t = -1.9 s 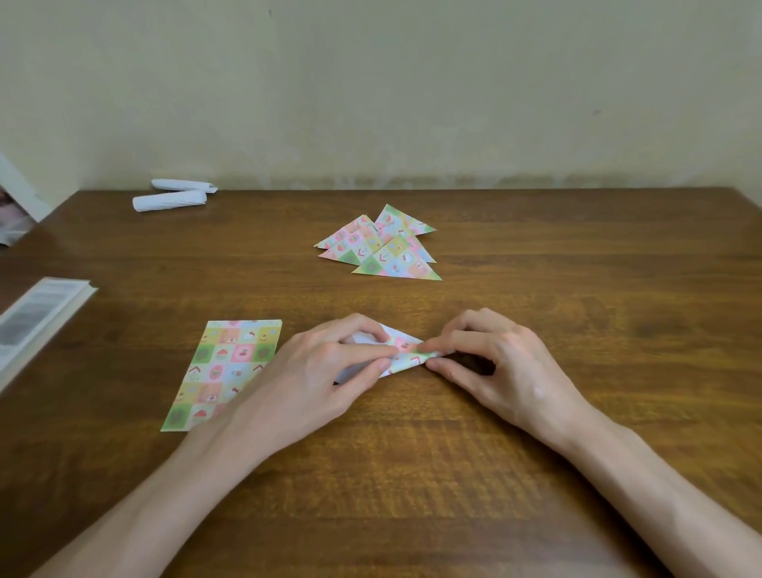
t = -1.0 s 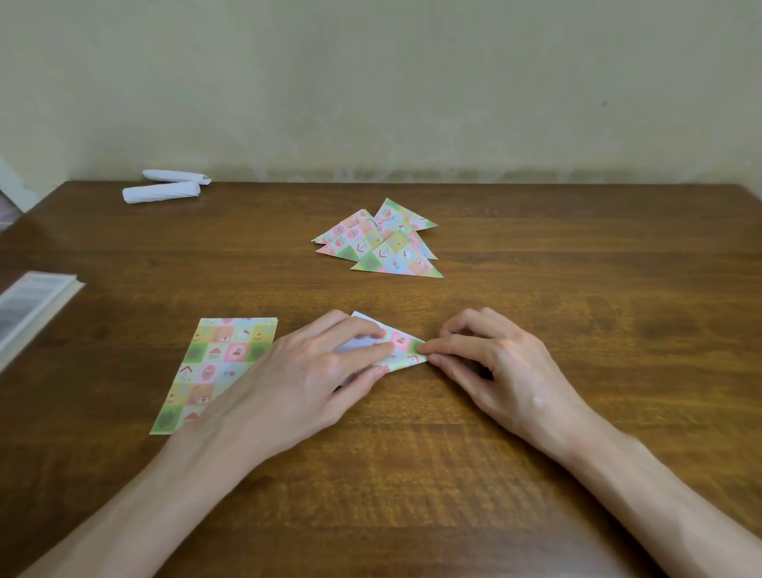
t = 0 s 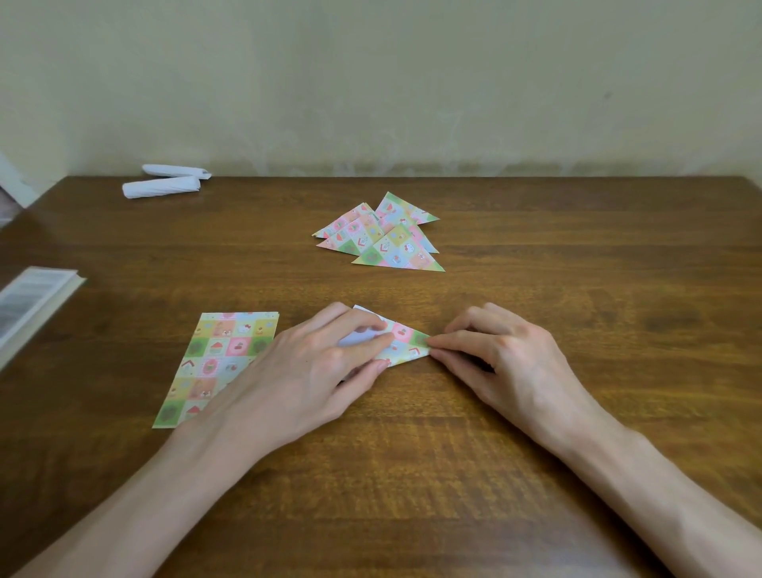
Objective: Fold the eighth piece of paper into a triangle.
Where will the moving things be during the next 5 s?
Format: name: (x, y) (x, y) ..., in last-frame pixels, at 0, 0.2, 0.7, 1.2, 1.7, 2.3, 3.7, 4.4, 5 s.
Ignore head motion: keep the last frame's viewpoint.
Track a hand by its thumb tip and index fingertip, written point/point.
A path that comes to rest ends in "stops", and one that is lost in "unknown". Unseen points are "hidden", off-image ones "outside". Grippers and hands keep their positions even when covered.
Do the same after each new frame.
pastel patterned origami paper: (393, 342) (393, 343) (393, 343) (394, 344) (393, 344) (395, 341) (390, 343) (386, 348) (381, 353)
left hand: (382, 360)/(390, 342) (381, 361)/(393, 340) (382, 362)/(392, 340) (382, 359)/(390, 342) (405, 332)/(393, 340) (401, 344)/(390, 342) (404, 350)/(403, 346) (396, 365)/(408, 339) (375, 373)/(397, 342)
right hand: (439, 348)/(432, 344) (439, 349)/(432, 345) (440, 347)/(432, 345) (437, 367)/(431, 349) (440, 367)/(434, 354) (497, 319)/(475, 311) (446, 369)/(414, 360) (402, 361)/(428, 362) (396, 364)/(424, 360)

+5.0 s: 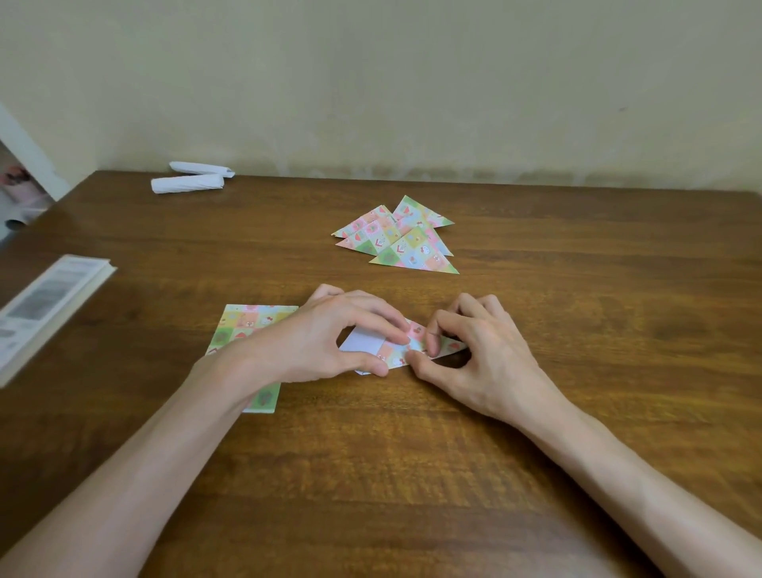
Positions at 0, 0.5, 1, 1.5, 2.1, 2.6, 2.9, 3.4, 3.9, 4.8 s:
left hand: (391, 368)/(412, 339) (383, 371)/(409, 338) (384, 365)/(409, 337) (385, 367)/(411, 339) (395, 362)/(417, 346) (394, 352)/(422, 352) (397, 354)/(423, 352) (399, 354)/(427, 352) (395, 360)/(418, 350) (405, 389)/(424, 336)
right hand: (411, 359)/(438, 357) (396, 367)/(434, 357) (382, 364)/(431, 357) (382, 362)/(423, 352) (404, 354)/(422, 342) (418, 353)/(420, 325) (435, 349)/(428, 314) (460, 348)/(439, 303) (475, 348)/(441, 301) (433, 350)/(429, 341)

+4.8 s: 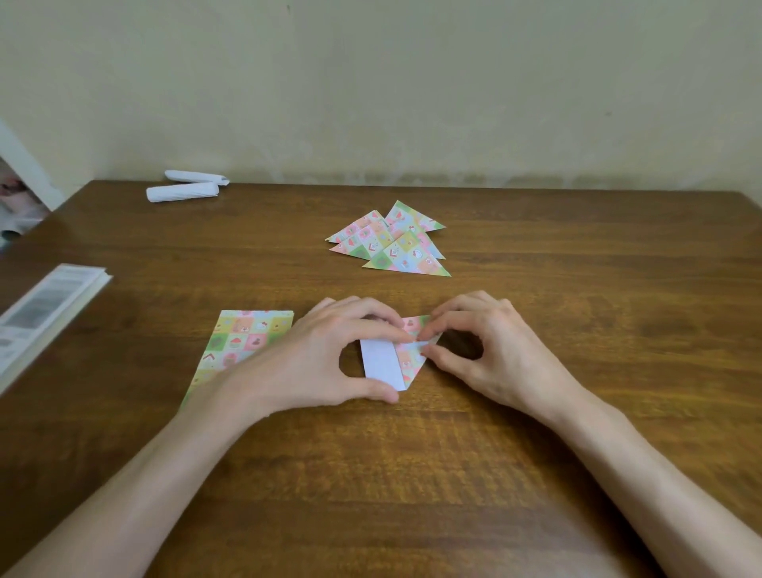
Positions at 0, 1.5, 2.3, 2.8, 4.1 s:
pastel patterned origami paper: (399, 352) (399, 335) (407, 339) (410, 341) (403, 343)
left hand: (399, 390)/(416, 338) (347, 343)/(388, 341) (413, 381)/(409, 374) (417, 368)/(412, 367) (410, 370)/(418, 349)
right hand: (425, 351)/(422, 343) (419, 348)/(427, 335) (418, 351)/(422, 343) (432, 370)/(422, 345) (422, 368)/(423, 350)

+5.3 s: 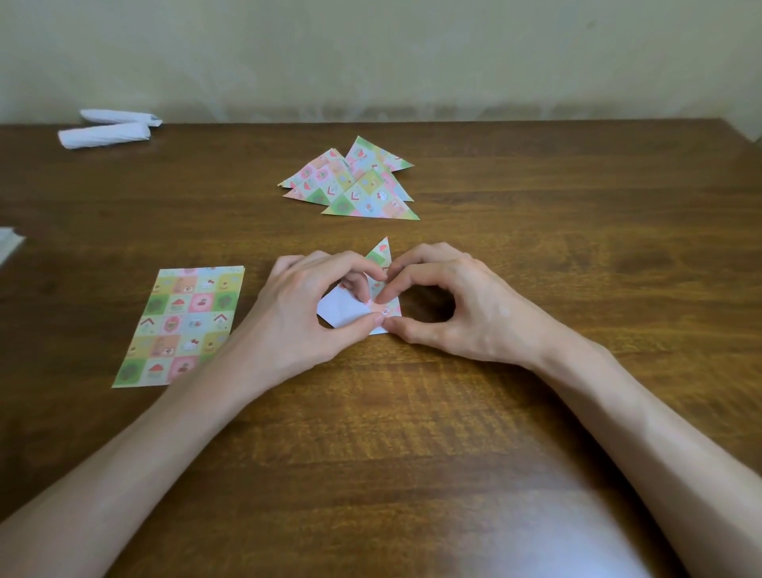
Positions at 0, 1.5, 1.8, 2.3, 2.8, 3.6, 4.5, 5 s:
left hand: (383, 316)/(384, 278) (376, 319)/(381, 280) (380, 320)/(383, 281) (379, 321)/(380, 280) (371, 329)/(381, 273) (357, 325)/(381, 267) (350, 327)/(381, 264) (372, 317)/(385, 262)
right hand: (386, 325)/(379, 303) (393, 326)/(378, 304) (386, 326)/(377, 307) (381, 323)/(376, 307) (373, 324)/(375, 306) (360, 330)/(371, 305) (362, 327)/(370, 308) (374, 328)/(368, 305)

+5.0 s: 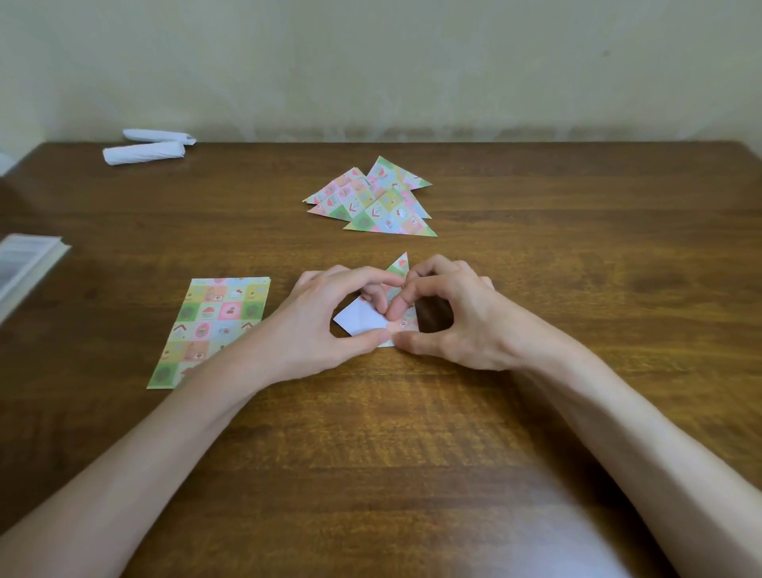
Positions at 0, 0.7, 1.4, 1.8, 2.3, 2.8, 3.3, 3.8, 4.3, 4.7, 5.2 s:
pastel patterned origami paper: (382, 315) (385, 313) (388, 308) (394, 301) (401, 296) (394, 294) stops
left hand: (392, 329)/(406, 277) (394, 337)/(406, 273) (397, 333)/(394, 302) (390, 328)/(394, 299) (381, 343)/(392, 297) (381, 327)/(379, 321) (380, 309)/(364, 313) (388, 311)/(352, 319) (388, 315)/(350, 321) (384, 312)/(363, 271) (380, 311)/(387, 298)
right hand: (394, 340)/(388, 317) (412, 340)/(391, 302) (406, 306)/(405, 276) (429, 302)/(415, 244) (434, 314)/(422, 307) (419, 331)/(426, 324) (418, 316)/(429, 322) (413, 313)/(432, 323) (409, 314)/(429, 323) (409, 314)/(428, 322) (409, 313)/(414, 306)

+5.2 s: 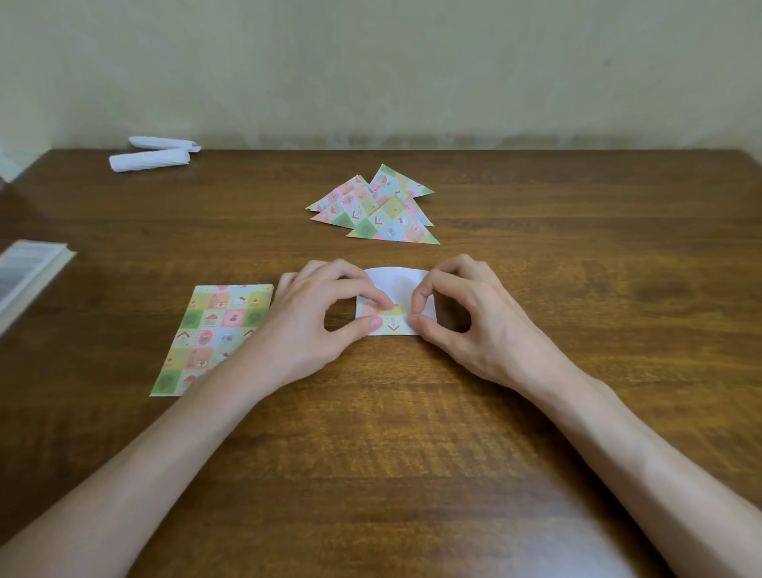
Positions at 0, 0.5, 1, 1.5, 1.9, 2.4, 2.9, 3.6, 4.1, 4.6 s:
pastel patterned origami paper: (396, 303) (395, 303) (392, 303) (391, 302) (393, 303) (394, 301) (396, 301) (396, 302) (401, 313) (403, 324)
left hand: (383, 319)/(390, 306) (372, 322)/(387, 313) (368, 326)/(387, 314) (367, 324)/(384, 312) (377, 327)/(384, 315) (379, 322)/(382, 313) (390, 321)/(382, 311) (389, 321)/(383, 309) (366, 306)/(389, 309) (401, 364)/(386, 341)
right hand: (412, 322)/(416, 314) (383, 327)/(405, 315) (369, 329)/(405, 314) (367, 330)/(407, 317) (379, 331)/(401, 310) (395, 332)/(403, 310) (410, 333)/(407, 308) (431, 335)/(408, 267) (433, 304)/(421, 304) (423, 347)/(413, 341)

